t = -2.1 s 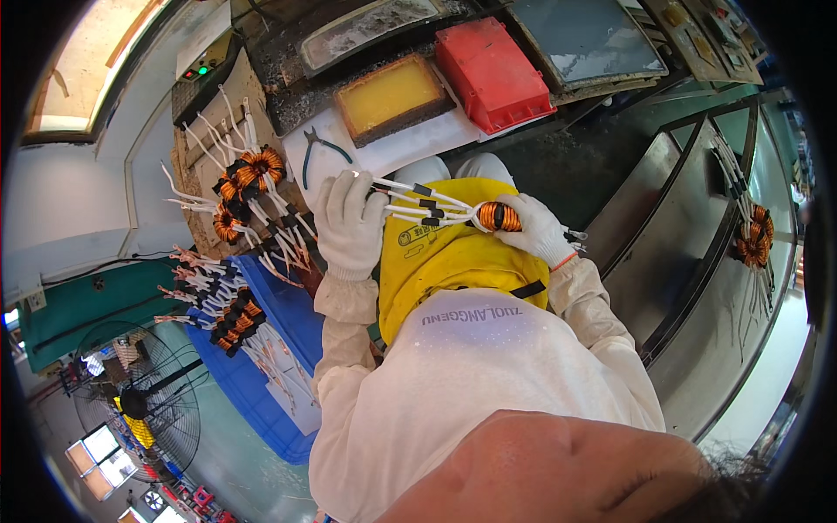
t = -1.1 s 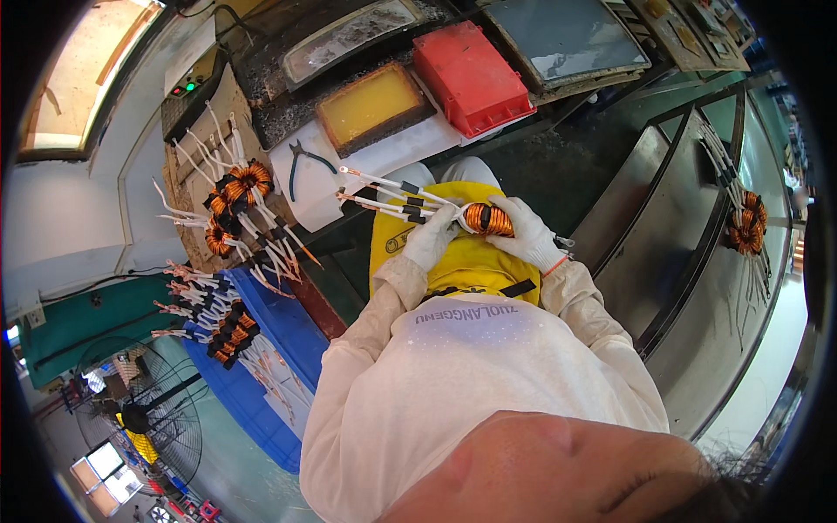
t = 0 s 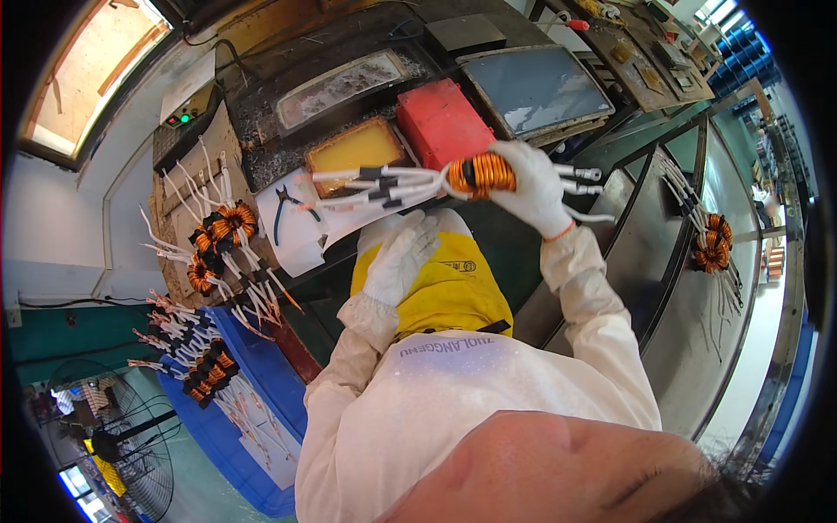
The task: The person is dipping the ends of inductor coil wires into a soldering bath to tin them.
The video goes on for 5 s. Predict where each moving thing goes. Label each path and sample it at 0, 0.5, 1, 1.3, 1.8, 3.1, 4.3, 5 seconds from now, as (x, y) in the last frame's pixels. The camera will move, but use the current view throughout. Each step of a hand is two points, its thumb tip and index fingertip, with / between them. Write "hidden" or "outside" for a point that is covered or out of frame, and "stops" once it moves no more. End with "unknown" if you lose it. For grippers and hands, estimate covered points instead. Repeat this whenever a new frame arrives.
copper toroidal inductor coil with white leads: (480, 174) (465, 112) (465, 115) (467, 112) (463, 112) (455, 112) (465, 113) (466, 112)
left hand: (408, 235)/(424, 218) (405, 243)/(416, 231) (425, 127)/(419, 121) (426, 127)/(417, 121) (423, 132)/(415, 123) (420, 130)/(414, 129) (425, 130)/(417, 121) (424, 115)/(422, 109)
right hand: (495, 188)/(494, 151) (478, 122)/(475, 89) (480, 124)/(475, 90) (482, 121)/(475, 87) (480, 120)/(470, 86) (471, 118)/(458, 84) (481, 121)/(474, 88) (472, 122)/(474, 87)

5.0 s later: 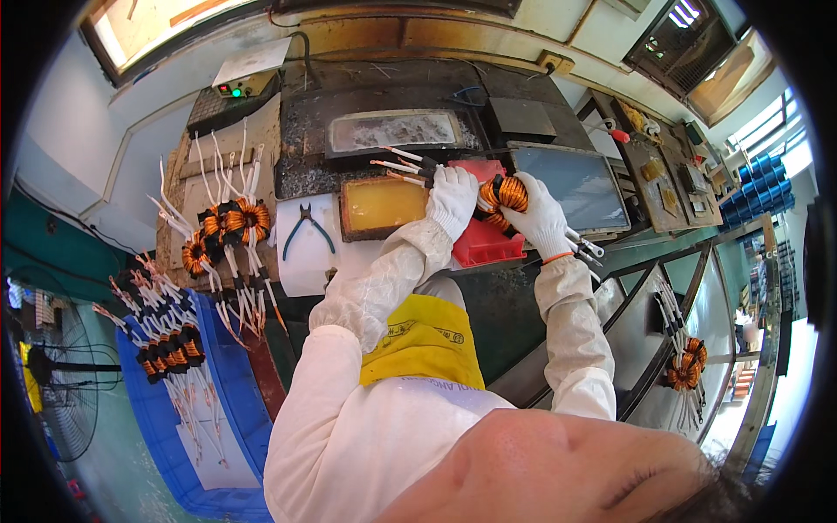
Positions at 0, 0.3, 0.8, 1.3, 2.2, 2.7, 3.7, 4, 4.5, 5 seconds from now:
copper toroidal inductor coil with white leads: (504, 197) (497, 183) (492, 172) (489, 171) (490, 170) (488, 167) stops
left hand: (464, 187)/(464, 180) (465, 169)/(467, 164) (465, 158)/(465, 154) (465, 158)/(465, 153) (465, 157)/(466, 153) (464, 157)/(466, 152) (474, 151)/(460, 153) stops
right hand: (507, 209)/(519, 177) (498, 195)/(516, 166) (493, 184)/(513, 160) (492, 183)/(512, 160) (493, 183)/(512, 163) (491, 181)/(510, 161) (489, 176)/(505, 156) stops

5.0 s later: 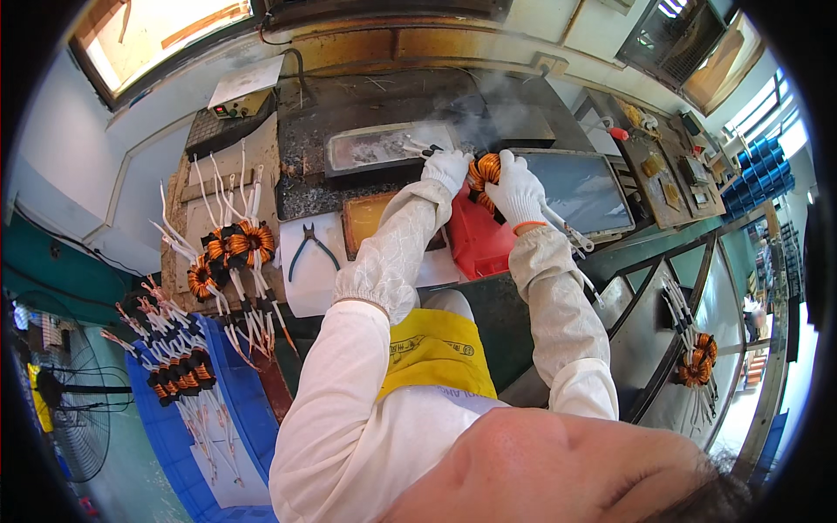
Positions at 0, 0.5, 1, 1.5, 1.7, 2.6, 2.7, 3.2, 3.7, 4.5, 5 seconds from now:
copper toroidal inductor coil with white leads: (485, 173) (484, 173) (489, 177) (490, 179) (489, 179) (513, 196) (513, 198) (511, 206) stops
right hand: (490, 186)/(506, 163) (489, 186)/(506, 162) (492, 190)/(510, 164) (493, 193)/(514, 173) (490, 193)/(513, 173) (506, 208)/(536, 189) (506, 209)/(537, 193) (501, 216)/(534, 207) stops

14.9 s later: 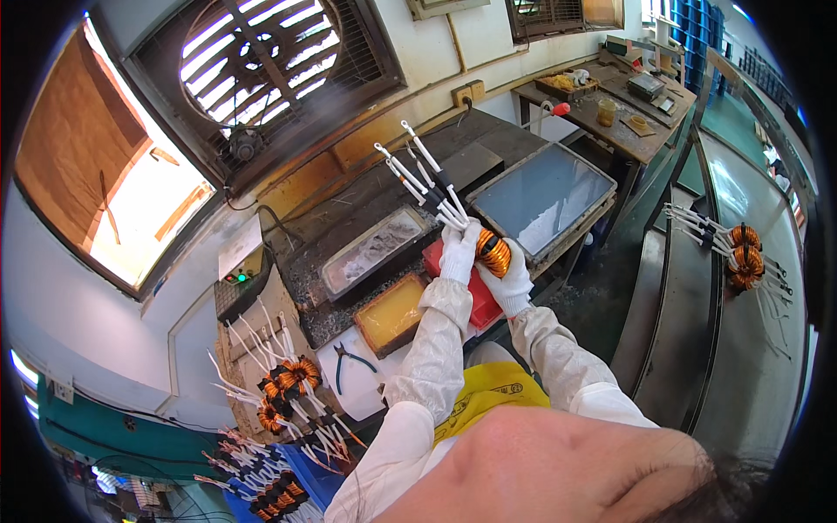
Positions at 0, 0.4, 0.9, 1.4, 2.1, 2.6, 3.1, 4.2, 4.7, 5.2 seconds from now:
copper toroidal inductor coil with white leads: (492, 252) (493, 253) (494, 253) (488, 257) (527, 246) (699, 259) (745, 333) (741, 272) (748, 286) (751, 285)
left hand: (475, 222)/(470, 221) (476, 223)/(468, 223) (476, 224)/(469, 224) (470, 228)/(469, 227) (468, 219)/(496, 198) (535, 400)/(556, 385) (465, 367)/(483, 357) (497, 366)/(508, 360) (519, 361)/(527, 353) (549, 349)/(552, 340)
right hand: (480, 266)/(505, 242) (481, 268)/(506, 243) (482, 267)/(506, 243) (479, 272)/(501, 245) (535, 264)/(525, 225) (705, 268)/(710, 243) (750, 342)/(764, 317) (743, 293)/(747, 266) (716, 306)/(735, 289) (720, 302)/(729, 297)

